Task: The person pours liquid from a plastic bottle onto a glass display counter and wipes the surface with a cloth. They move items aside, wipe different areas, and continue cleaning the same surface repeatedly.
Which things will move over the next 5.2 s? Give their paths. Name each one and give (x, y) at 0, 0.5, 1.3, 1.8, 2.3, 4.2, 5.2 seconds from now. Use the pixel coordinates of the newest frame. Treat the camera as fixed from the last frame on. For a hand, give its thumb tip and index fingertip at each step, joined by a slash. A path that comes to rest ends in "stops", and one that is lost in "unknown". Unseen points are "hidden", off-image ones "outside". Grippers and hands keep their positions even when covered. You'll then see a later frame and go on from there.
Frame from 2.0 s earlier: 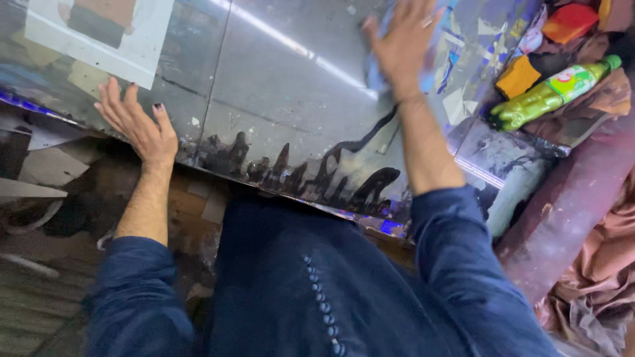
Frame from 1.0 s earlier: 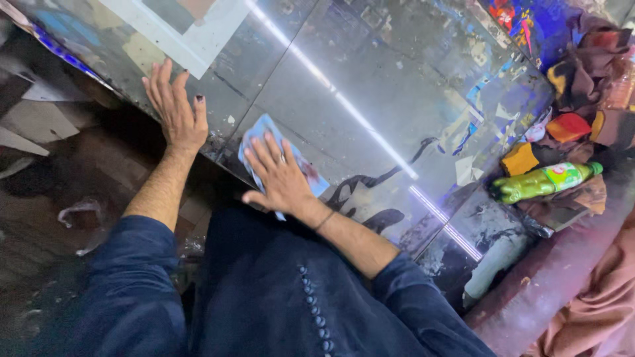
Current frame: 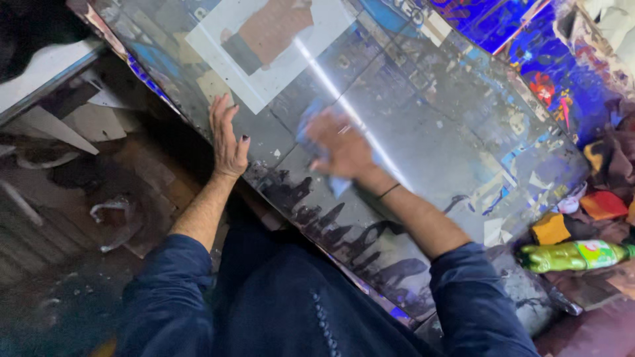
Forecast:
light blue cloth: (332, 144) (312, 34) (365, 253) (364, 251) (253, 140) (406, 77) (421, 242)
left hand: (248, 137)/(235, 106) (252, 139)/(238, 107) (223, 70)/(212, 41) (213, 71)/(214, 44) (213, 64)/(214, 37) (220, 81)/(216, 54) (221, 74)/(216, 46)
right hand: (311, 162)/(313, 117) (263, 33)/outside (338, 251)/(358, 231) (330, 236)/(370, 229) (203, 145)/(235, 114) (380, 29)/(425, 13) (412, 219)/(443, 222)

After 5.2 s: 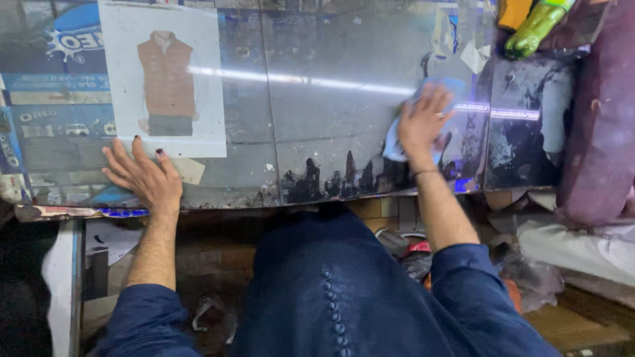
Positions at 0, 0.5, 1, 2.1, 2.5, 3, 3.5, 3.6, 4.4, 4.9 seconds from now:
light blue cloth: (422, 119) (344, 60) hidden (370, 21) (308, 133) (443, 82) (514, 173) (508, 177) (389, 239) (376, 231)
left hand: (162, 154)/(136, 138) (151, 164)/(133, 153) (141, 164)/(124, 155) (132, 168)/(108, 156) (133, 163)/(108, 156) (124, 158)/(103, 148) (128, 151)/(109, 140) (129, 148)/(108, 136) (371, 274)/(377, 218) (362, 244)/(374, 219)
right hand: (399, 111)/(424, 89) (328, 88)/(312, 49) unknown

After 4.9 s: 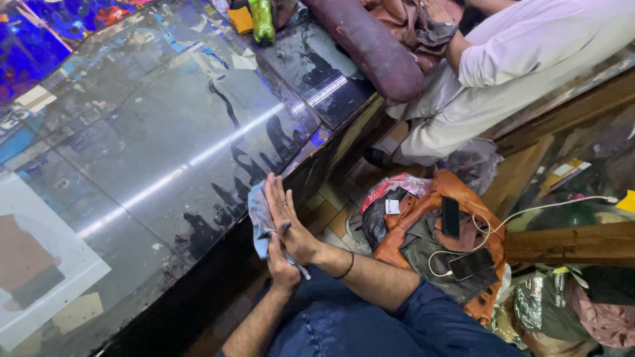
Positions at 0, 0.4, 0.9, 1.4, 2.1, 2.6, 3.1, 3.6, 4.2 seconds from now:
light blue cloth: (263, 220) (253, 212) (261, 173) (258, 128) (297, 81) outside outside outside hidden
left hand: (280, 240)/(276, 216) (231, 210)/(224, 184) (245, 170)/(237, 147) (241, 122)/(227, 106) (268, 144)/(233, 126) (242, 169)/(216, 160) (242, 164)/(218, 154) (251, 168)/(232, 159) outside
right hand: (285, 227)/(272, 180) (276, 264)/(259, 220) (318, 168)/(288, 152) (314, 152)/(279, 134) (298, 90)/(298, 78) outside (258, 160)/(248, 147) (262, 155)/(255, 147) (246, 150)/(239, 135)

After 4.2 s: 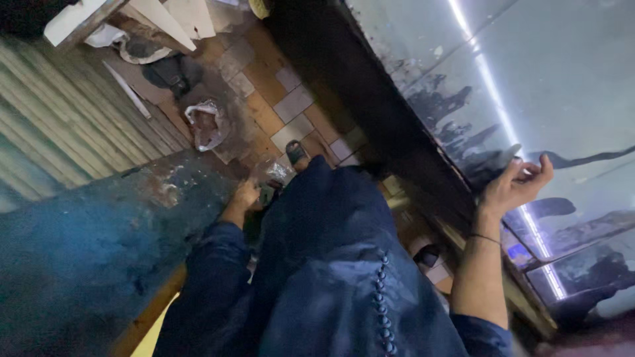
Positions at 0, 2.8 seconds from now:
left hand: (269, 180)/(264, 170) (369, 10)/outside
right hand: (521, 164)/(547, 160) (491, 173)/(504, 173)

